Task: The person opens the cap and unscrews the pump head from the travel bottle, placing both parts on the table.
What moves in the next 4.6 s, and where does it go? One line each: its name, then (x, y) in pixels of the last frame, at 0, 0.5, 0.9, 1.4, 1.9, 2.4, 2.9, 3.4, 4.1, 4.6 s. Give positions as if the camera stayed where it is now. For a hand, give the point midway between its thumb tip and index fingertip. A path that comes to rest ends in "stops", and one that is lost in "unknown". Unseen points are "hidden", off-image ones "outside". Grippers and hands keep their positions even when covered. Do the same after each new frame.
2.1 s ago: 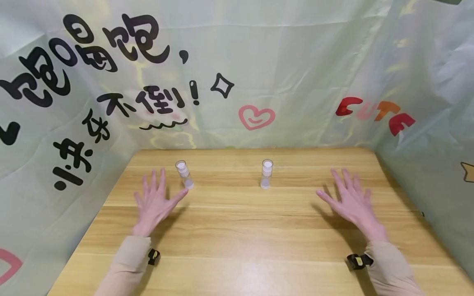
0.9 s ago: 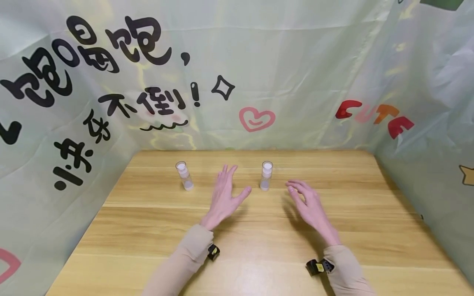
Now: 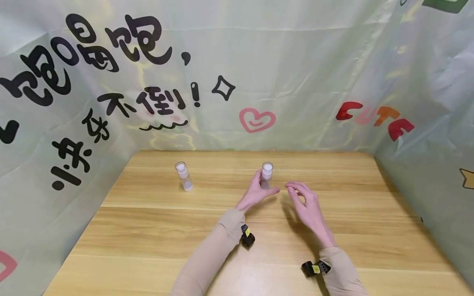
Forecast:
clear travel bottle: (265, 182) (263, 185) (255, 199) (253, 209) stops
clear plastic cap: (267, 167) (264, 172) (256, 186) (253, 198) (253, 200) (253, 200) (260, 195) (284, 180) (301, 185) (303, 190)
white pump head: (267, 171) (264, 177) (256, 191) (253, 202) stops
left hand: (277, 179) (277, 185) (274, 203) (268, 216) (267, 217) stops
right hand: (292, 188) (292, 188) (285, 190) (257, 205) (254, 206) (254, 206) (262, 198) (284, 185) (302, 187) (307, 190)

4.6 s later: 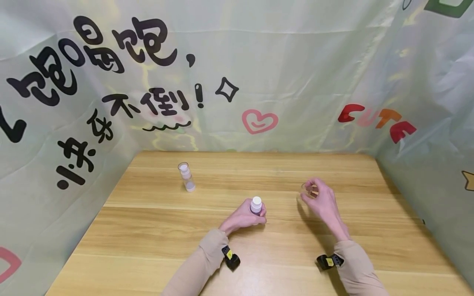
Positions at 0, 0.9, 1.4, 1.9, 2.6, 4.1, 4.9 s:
right hand: (309, 191) (310, 194) (309, 196) (302, 192) (257, 208) stops

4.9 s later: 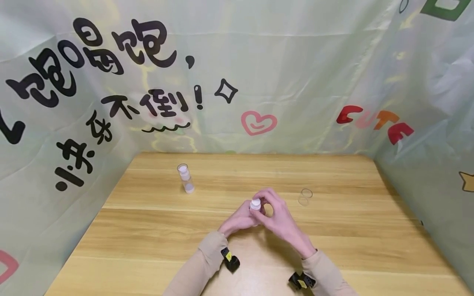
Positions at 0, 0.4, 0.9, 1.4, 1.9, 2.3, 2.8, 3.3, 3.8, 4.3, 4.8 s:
white pump head: (256, 205) (255, 204) (255, 204) (256, 204) (255, 205) (255, 204) (266, 192) (277, 190) (280, 191) stops
right hand: (256, 208) (257, 208) (257, 208) (255, 207) (256, 209) (256, 207) (267, 193) (278, 190) (282, 190) stops

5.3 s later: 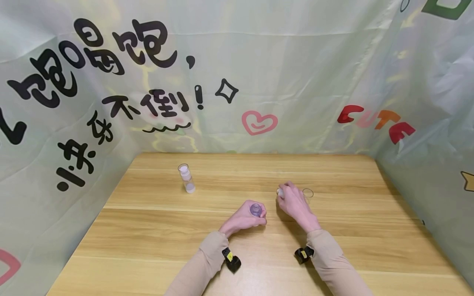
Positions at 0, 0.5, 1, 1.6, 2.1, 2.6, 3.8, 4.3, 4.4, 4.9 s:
clear travel bottle: (256, 210) (256, 210) (256, 210) (255, 210) (256, 201) (252, 191) stops
left hand: (268, 222) (268, 222) (268, 222) (269, 222) (265, 207) (261, 195) (252, 190) (228, 173) (221, 170) (186, 165)

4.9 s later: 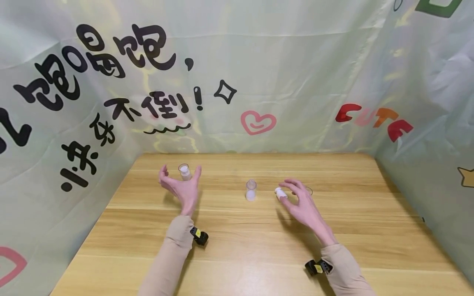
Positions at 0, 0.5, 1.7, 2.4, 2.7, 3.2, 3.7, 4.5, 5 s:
clear travel bottle: (187, 179) (188, 182) (218, 200) (240, 209) (250, 212) (258, 216) stops
clear plastic cap: (184, 169) (184, 168) (215, 188) (240, 197) (251, 200) (259, 205) (259, 205) (259, 205) (265, 201)
white pump head: (185, 173) (185, 173) (216, 192) (240, 201) (251, 205) (259, 208) stops
left hand: (186, 165) (194, 173) (235, 199) (256, 214) (266, 220) (273, 223) stops
right hand: (285, 192) (285, 192) (279, 194) (262, 199) (257, 204) (259, 210) (259, 211) (260, 214) (265, 206)

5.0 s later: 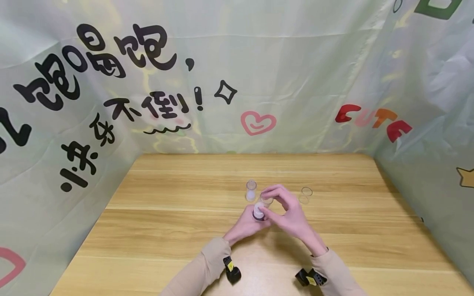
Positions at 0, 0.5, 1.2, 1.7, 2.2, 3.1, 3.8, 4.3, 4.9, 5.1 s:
clear plastic cap: (266, 201) (294, 194) (307, 202) (311, 206) (310, 209) stops
right hand: (266, 206) (295, 196) (309, 201) (309, 204) (309, 206) (308, 208) (297, 203) (260, 212) stops

